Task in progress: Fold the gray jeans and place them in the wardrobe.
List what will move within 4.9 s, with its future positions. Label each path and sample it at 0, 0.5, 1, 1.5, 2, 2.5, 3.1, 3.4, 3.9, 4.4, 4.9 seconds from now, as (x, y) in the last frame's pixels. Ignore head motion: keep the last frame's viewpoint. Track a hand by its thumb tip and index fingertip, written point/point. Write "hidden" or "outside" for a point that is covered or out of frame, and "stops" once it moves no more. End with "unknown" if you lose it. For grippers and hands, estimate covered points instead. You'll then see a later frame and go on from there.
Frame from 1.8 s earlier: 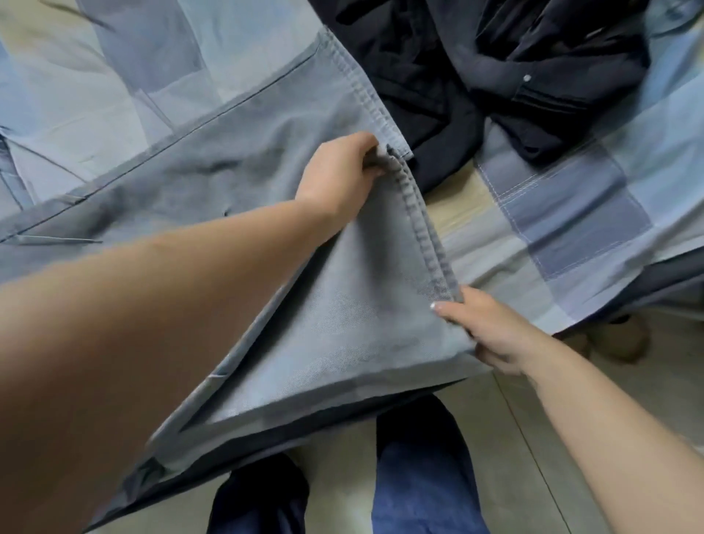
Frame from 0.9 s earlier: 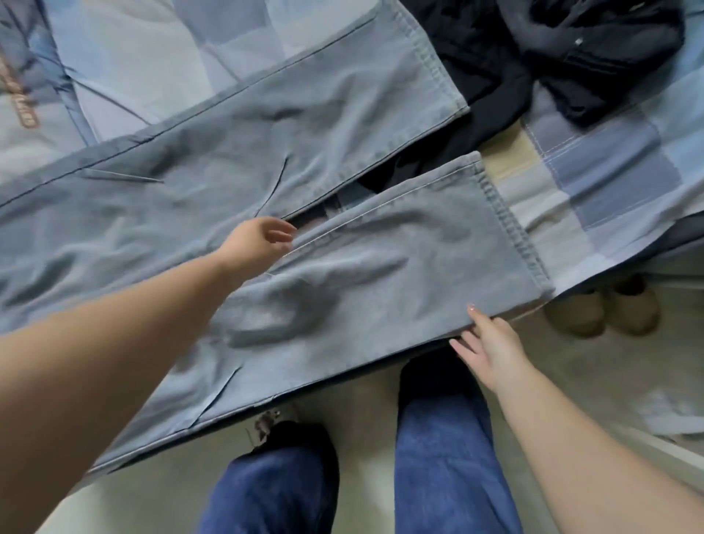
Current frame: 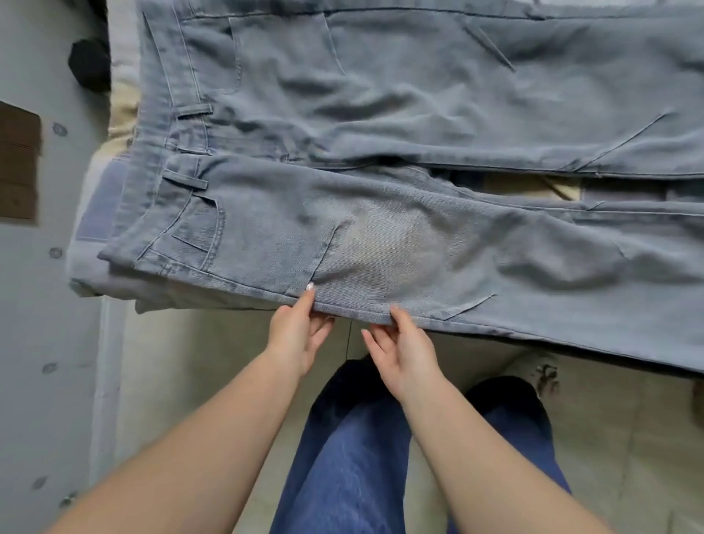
gray jeans: (517, 242) (518, 237) (447, 123) (445, 132) (459, 120) (459, 120) (534, 109) (573, 64) outside (588, 89) (567, 83)
left hand: (316, 289)/(320, 289) (209, 248)/(205, 246) (155, 31)/(134, 50) (240, 11)/(210, 22) (357, 49)/(357, 32) (595, 274)/(575, 267) outside outside outside (679, 153)/(665, 166) (647, 173)/(609, 167)
right hand: (385, 307)/(380, 306) (413, 286)/(409, 291) outside/(447, 9) outside (512, 60)/(494, 50) outside outside outside outside outside outside

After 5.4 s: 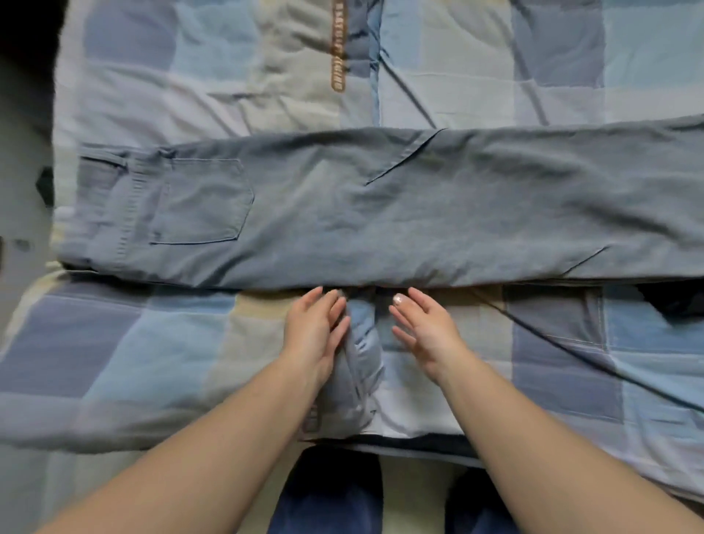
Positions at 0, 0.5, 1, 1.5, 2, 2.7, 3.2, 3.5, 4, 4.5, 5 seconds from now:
gray jeans: (440, 207) (357, 209) (342, 219) (302, 235) (280, 233) (398, 186) (561, 203) (566, 206) (638, 198) (606, 199) (606, 204)
left hand: (334, 295)/(326, 284) (186, 255)/(196, 263) (144, 247)/(149, 252) (126, 244)/(137, 250) (87, 201)/(94, 189) (497, 232)/(521, 169) outside outside (522, 286)/(524, 285) (489, 284)/(482, 279) (424, 290)/(430, 300)
right hand: (394, 300)/(407, 289) (333, 266)/(336, 289) (296, 258)/(301, 285) (245, 159)/(250, 153) (213, 171)/(225, 141) (478, 119)/(472, 115) outside outside (588, 284)/(574, 269) (521, 283)/(522, 283) (532, 313)/(537, 312)

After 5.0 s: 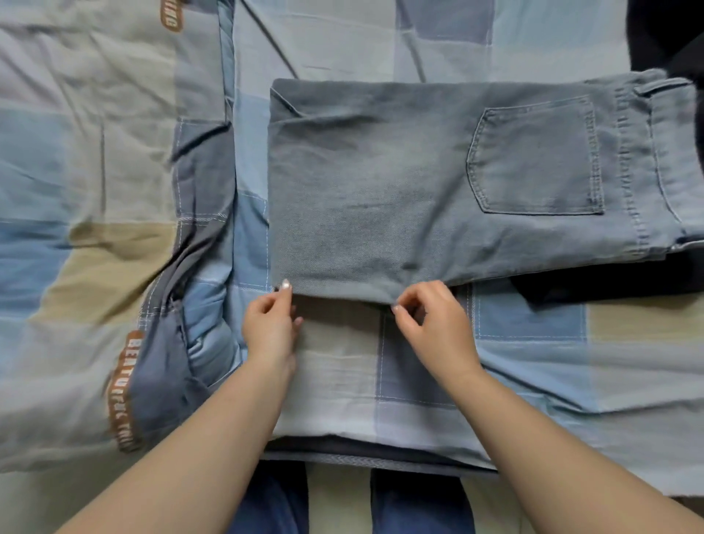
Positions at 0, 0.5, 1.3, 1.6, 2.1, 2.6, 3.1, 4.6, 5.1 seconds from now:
gray jeans: (473, 185) (431, 195) (556, 174) (663, 192) (596, 178) (577, 192) (410, 354) (412, 362) (412, 362)
left hand: (286, 283)/(290, 294) (309, 186)/(296, 188) (595, 113)/(605, 68) outside (541, 187)/(548, 169) (502, 200)/(488, 196) (346, 355)/(337, 335) (412, 311)/(400, 250) (412, 357)/(398, 301)
right hand: (397, 307)/(400, 306) (439, 118)/(466, 90) (643, 84)/(567, 81) outside outside/(694, 193) (648, 228)/(631, 232) (467, 421)/(461, 411) (432, 322)/(451, 276) (459, 379)/(491, 324)

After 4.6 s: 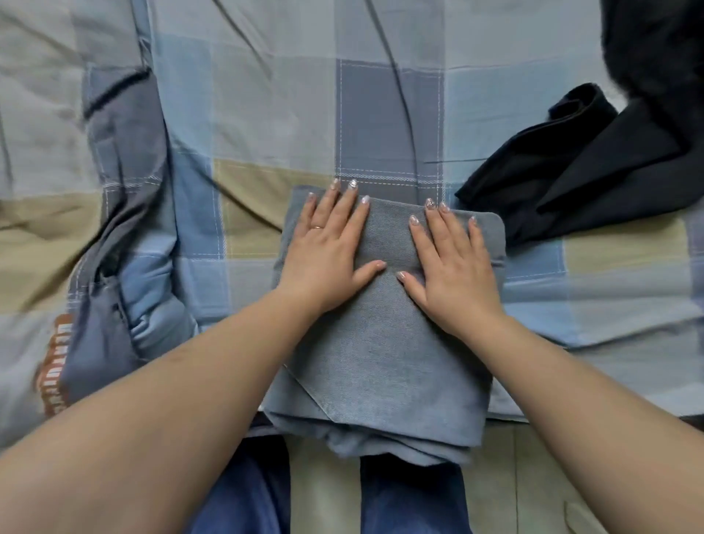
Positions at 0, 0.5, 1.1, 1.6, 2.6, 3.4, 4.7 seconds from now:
gray jeans: (385, 319) (385, 319) (385, 319) (381, 337) hidden hidden outside
left hand: (380, 263)/(362, 199) (383, 311)/(363, 253) (309, 322)/(270, 268) (303, 304)/(303, 276) unknown
right hand: (403, 274)/(419, 222) (436, 330)/(464, 268) (476, 370)/(492, 319) (456, 346)/(450, 329) unknown

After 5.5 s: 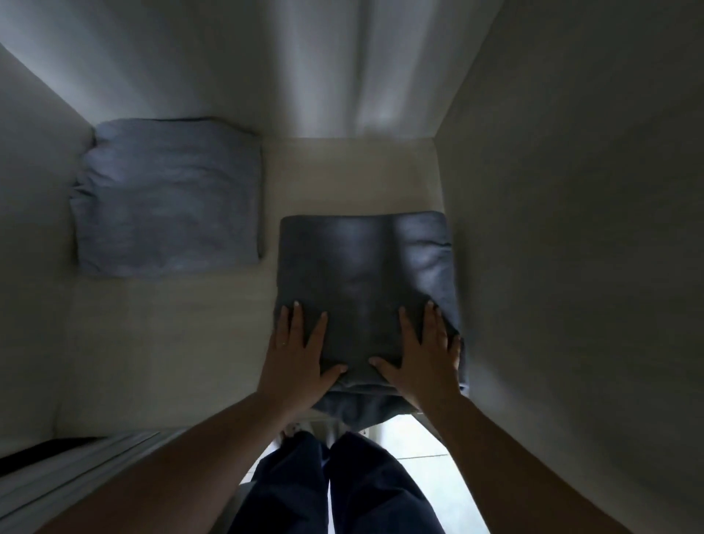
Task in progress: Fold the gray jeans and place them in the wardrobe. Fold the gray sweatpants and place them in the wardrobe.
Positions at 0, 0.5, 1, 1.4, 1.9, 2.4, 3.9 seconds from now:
gray jeans: (366, 308) (372, 219) (370, 186) (369, 194) (369, 194) (369, 194) hidden
left hand: (344, 365)/(322, 310) (352, 275)/(328, 224) (354, 246)/(329, 198) (330, 217)/(323, 203) (241, 221)/(240, 202) unknown
right hand: (371, 356)/(404, 303) (376, 266)/(406, 220) (375, 237)/(404, 192) (387, 214)/(402, 194) (343, 220)/(344, 202) unknown

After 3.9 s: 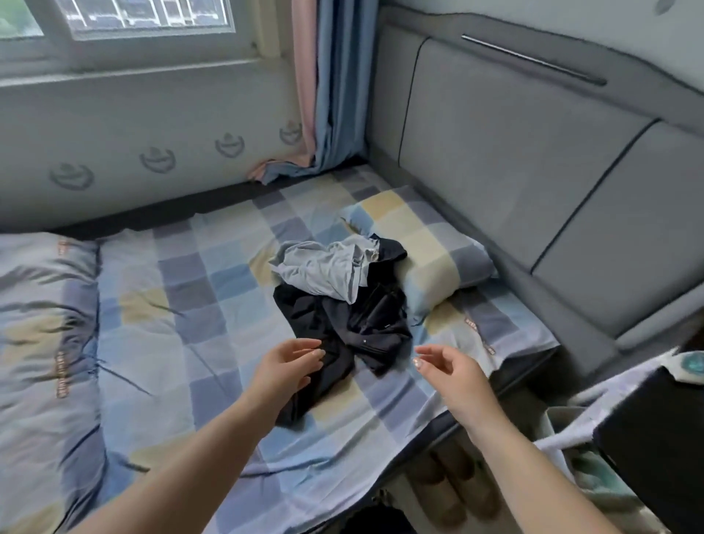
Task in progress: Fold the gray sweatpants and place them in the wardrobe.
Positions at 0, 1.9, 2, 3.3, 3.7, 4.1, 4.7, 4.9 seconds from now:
light gray sweatpants: (327, 266) (318, 258) (306, 255) (187, 261) (190, 325) (190, 344) (199, 272) (200, 280)
left hand: (322, 351)/(322, 347) (312, 275)/(305, 258) (296, 277)/(280, 253) (90, 102)/(104, 88) (129, 249)/(107, 202) (106, 232)/(110, 198) (121, 296)/(105, 285) (96, 351)/(85, 364)
right hand: (413, 358)/(413, 352) (326, 248)/(317, 246) (316, 237)/(309, 228) (173, 218)/(156, 178) (155, 186)/(132, 155) (69, 191)/(96, 179) (94, 52)/(39, 4) (104, 21)/outside

